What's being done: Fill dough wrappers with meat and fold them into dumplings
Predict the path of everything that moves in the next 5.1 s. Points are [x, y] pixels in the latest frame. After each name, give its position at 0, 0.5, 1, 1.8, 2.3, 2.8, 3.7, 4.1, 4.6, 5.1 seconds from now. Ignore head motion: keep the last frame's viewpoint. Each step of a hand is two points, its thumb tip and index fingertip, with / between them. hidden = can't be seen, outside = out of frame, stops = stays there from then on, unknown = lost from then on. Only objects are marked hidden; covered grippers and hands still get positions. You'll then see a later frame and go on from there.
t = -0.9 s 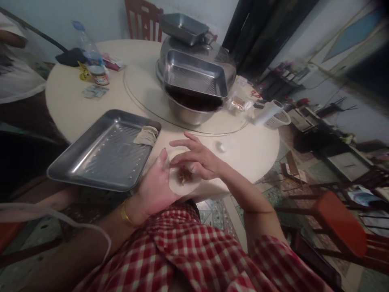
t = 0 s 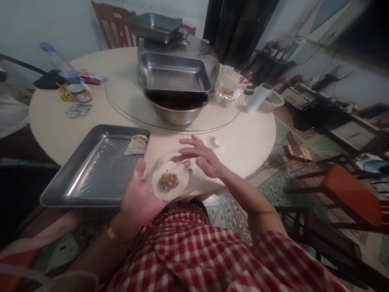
dough wrapper with meat filling: [170, 181] [172, 183] [175, 183] [167, 172] [168, 171] [171, 178] [173, 182] [174, 178] [171, 175] [171, 174]
left hand: [145, 158]/[178, 156] [148, 158]/[180, 154] [155, 159]/[184, 159] [152, 151]/[177, 151] [153, 152]/[174, 150] [166, 159]/[184, 156] [179, 172]/[184, 165] [175, 166]/[184, 164] [165, 160]/[169, 150] [159, 163]/[163, 156]
right hand: [195, 162]/[176, 155] [198, 163]/[178, 159] [184, 143]/[178, 150] [185, 182]/[181, 175] [183, 176]/[180, 174] [181, 197]/[182, 195] [175, 187]/[172, 183] [180, 172]/[179, 163] [174, 168]/[169, 164] [181, 166]/[176, 170]

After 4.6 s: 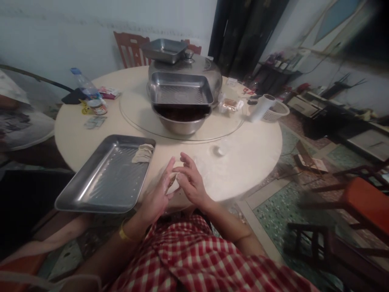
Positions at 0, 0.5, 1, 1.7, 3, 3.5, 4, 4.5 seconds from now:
dough wrapper with meat filling: [174, 183] [173, 183] [178, 181] [187, 187] [191, 185] [175, 190] [168, 190] [166, 188]
left hand: [168, 169]/[173, 159] [163, 172]/[166, 165] [154, 175]/[155, 181] [162, 191]/[166, 185] [171, 211]/[175, 202] [150, 200]/[157, 191] [162, 188]/[163, 185] [161, 186]/[163, 189]
right hand: [177, 177]/[172, 173] [182, 175]/[178, 179] [184, 173]/[180, 177] [195, 179]/[191, 183] [196, 180]/[193, 184] [181, 182]/[180, 189] [175, 182]/[173, 188] [169, 184]/[169, 182]

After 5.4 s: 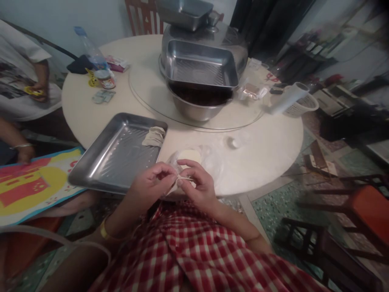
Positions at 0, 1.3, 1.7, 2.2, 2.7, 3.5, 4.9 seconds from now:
dough wrapper with meat filling: [176, 181] [169, 184] [170, 179] [166, 176] [164, 185] [163, 177] [168, 180]
left hand: [175, 175]/[175, 177] [165, 178]/[166, 178] [164, 180]/[168, 178] [159, 177]/[164, 173] [158, 182]/[160, 186] [160, 177]/[163, 167] [163, 181]/[160, 180]
right hand: [177, 181]/[178, 181] [172, 186]/[167, 183] [173, 178]/[169, 177] [172, 177]/[163, 176] [171, 180]/[163, 176] [166, 177]/[154, 171] [186, 181]/[178, 178]

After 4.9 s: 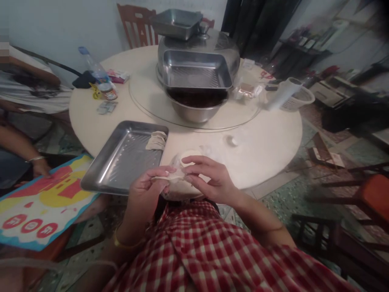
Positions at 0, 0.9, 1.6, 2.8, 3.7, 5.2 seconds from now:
left hand: [168, 180]/[165, 179] [171, 176]/[170, 176] [169, 175]/[169, 172] [174, 175]/[171, 173] [174, 174]/[176, 172] [177, 177]/[180, 176]

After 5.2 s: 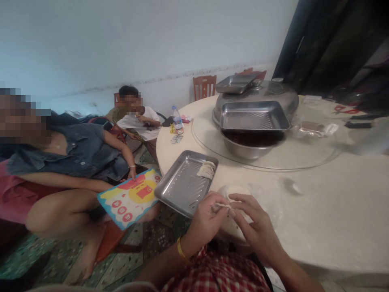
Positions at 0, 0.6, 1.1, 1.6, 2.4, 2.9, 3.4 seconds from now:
left hand: [227, 209]/[229, 208] [225, 203]/[224, 203] [226, 203]/[225, 202] [227, 204]/[226, 204] [225, 206]/[225, 205] [220, 205]/[220, 205] [225, 208]/[224, 207]
right hand: [234, 209]/[227, 208] [236, 211]/[230, 199] [234, 211]/[228, 201] [233, 211]/[229, 210] [233, 212]/[229, 209] unknown

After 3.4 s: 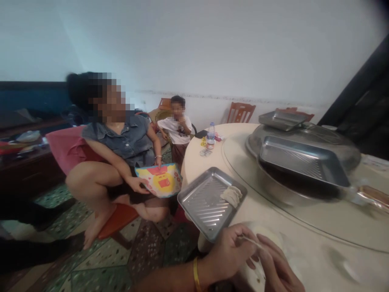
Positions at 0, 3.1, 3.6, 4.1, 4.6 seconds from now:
dough wrapper with meat filling: [252, 245] [222, 222] [222, 221] [222, 222] [225, 226]
left hand: [260, 247]/[256, 245] [217, 215]/[217, 221] [217, 213]/[219, 218] [215, 215]/[222, 217] [218, 217]/[231, 224]

